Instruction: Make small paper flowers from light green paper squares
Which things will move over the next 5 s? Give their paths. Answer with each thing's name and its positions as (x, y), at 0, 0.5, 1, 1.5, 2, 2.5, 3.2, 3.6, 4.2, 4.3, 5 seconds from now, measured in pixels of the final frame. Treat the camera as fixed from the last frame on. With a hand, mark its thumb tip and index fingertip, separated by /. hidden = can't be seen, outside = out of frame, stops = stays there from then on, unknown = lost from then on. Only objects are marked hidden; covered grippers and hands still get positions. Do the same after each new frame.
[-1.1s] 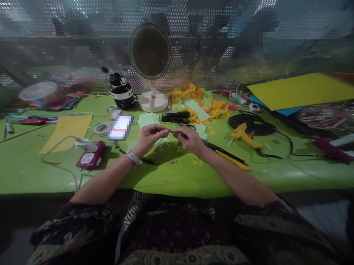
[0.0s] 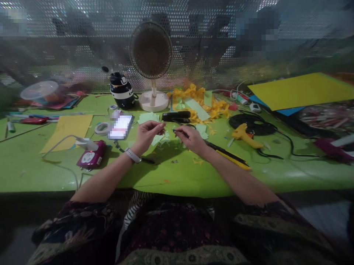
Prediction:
blue pen: (181, 132) (183, 132) (184, 132) (186, 131) (184, 135) (184, 135) (184, 136) (184, 136) (184, 135) (184, 135) (186, 127)
light green paper flower piece: (166, 127) (170, 128) (170, 127) (171, 129) (175, 134) (176, 135) (176, 135) (174, 136) (175, 137) (175, 137) (181, 143)
left hand: (166, 124)/(163, 127) (166, 125)/(163, 126) (165, 124)/(163, 125) (168, 127)/(166, 131) (171, 133)/(169, 137) (172, 135)/(171, 137) (174, 135)/(171, 138) (173, 136)/(172, 138) (174, 136)/(173, 140) (174, 137)/(172, 141) (172, 135)/(170, 138)
right hand: (174, 133)/(174, 134) (174, 133)/(177, 132) (175, 132)/(179, 133) (176, 132)/(178, 130) (172, 137)/(171, 135) (173, 138)/(173, 135) (174, 140)/(175, 137) (175, 139)/(175, 138) (175, 138)/(176, 137) (175, 138)/(176, 137) (182, 130)/(180, 128)

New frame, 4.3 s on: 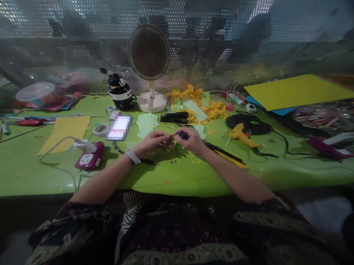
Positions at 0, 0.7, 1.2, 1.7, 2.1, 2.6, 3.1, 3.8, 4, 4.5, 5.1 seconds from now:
blue pen: (183, 135) (184, 127) (181, 133) (181, 138) (176, 136) stops
light green paper flower piece: (174, 138) (179, 143) (174, 138) (172, 137) (173, 137) (172, 136) (178, 124) (178, 125) (174, 127) (171, 131) (170, 134)
left hand: (172, 137)/(171, 141) (170, 135)/(169, 138) (171, 136)/(169, 139) (171, 136)/(168, 139) (170, 135)/(168, 139) (167, 134)/(166, 136) (176, 144)/(171, 147) (170, 132)/(167, 130) (171, 133)/(167, 129) (167, 133)/(166, 126) (174, 138)/(169, 131)
right hand: (174, 138)/(174, 137) (180, 130)/(178, 129) (175, 133)/(170, 133) (173, 138)/(169, 137) (177, 137)/(171, 132) (176, 141)/(174, 142) (184, 129)/(181, 129) (182, 130)/(180, 130) (179, 132)/(177, 132) (177, 130)/(172, 130) (175, 132)/(169, 134)

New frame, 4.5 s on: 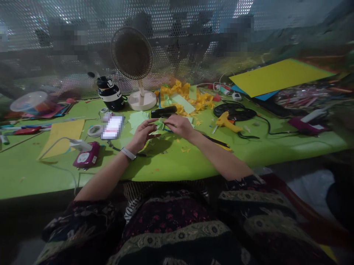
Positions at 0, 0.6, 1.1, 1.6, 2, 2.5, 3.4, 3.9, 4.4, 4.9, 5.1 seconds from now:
yellow hot glue gun: (226, 122) (226, 122) (226, 122) (226, 122) (222, 120) (223, 120) (177, 119) (174, 125) stops
light green paper flower piece: (160, 125) (159, 127) (161, 127) (159, 126) (157, 124) (158, 124) (154, 120) (156, 121) stops
left hand: (156, 127)/(156, 121) (162, 130)/(159, 125) (159, 128)/(157, 125) (158, 125)/(157, 123) (157, 124)/(155, 122) (157, 125)/(155, 122) (151, 124)/(148, 121) (154, 124)/(149, 122) stops
right hand: (166, 124)/(162, 124) (164, 125)/(160, 129) (166, 127)/(162, 126) (175, 119)/(174, 118) (223, 125)/(225, 117) (225, 124)/(230, 117) (171, 130)/(172, 127) (168, 134)/(170, 130) unknown

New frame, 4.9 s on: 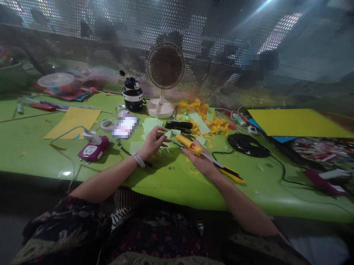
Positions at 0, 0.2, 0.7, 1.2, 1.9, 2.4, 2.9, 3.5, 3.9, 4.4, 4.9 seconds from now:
yellow hot glue gun: (190, 144) (190, 145) (190, 145) (189, 146) (189, 146) (190, 145) (221, 144) (226, 142) (230, 142) (228, 143) (230, 145)
right hand: (182, 149)/(190, 151) (183, 149)/(190, 151) (183, 149)/(191, 152) (183, 149)/(190, 152) (183, 149)/(191, 152) (185, 148)/(191, 150) (218, 149)/(221, 141) (221, 149)/(230, 140) (224, 146)/(235, 141) (225, 144)/(233, 141) (182, 147)/(178, 138)

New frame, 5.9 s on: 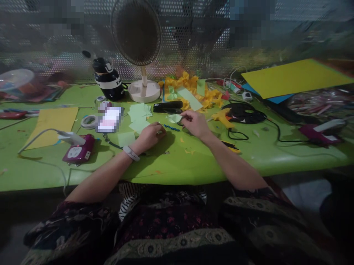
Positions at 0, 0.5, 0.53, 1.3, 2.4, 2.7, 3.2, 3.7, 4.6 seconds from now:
light green paper flower piece: (175, 118) (172, 117) (172, 117) (172, 117) (169, 128) (169, 129) (169, 130) (168, 132) (171, 132)
light green paper flower piece: (163, 131) (168, 128) (168, 128) (171, 129) (168, 131) stops
left hand: (164, 133)/(166, 134) (170, 131)/(167, 131) (170, 132)/(167, 131) (170, 132)/(166, 129) (165, 131)/(165, 123) (165, 133)/(168, 123) (166, 135)/(170, 126) (165, 136)/(168, 133) (166, 134)/(166, 135)
right hand: (179, 119)/(177, 119) (175, 121)/(172, 119) (175, 121)/(172, 119) (174, 122)/(173, 120) (173, 130)/(171, 131) (171, 132)/(169, 132) (172, 132)/(170, 134) (170, 133)/(168, 134) (177, 134)/(172, 127)

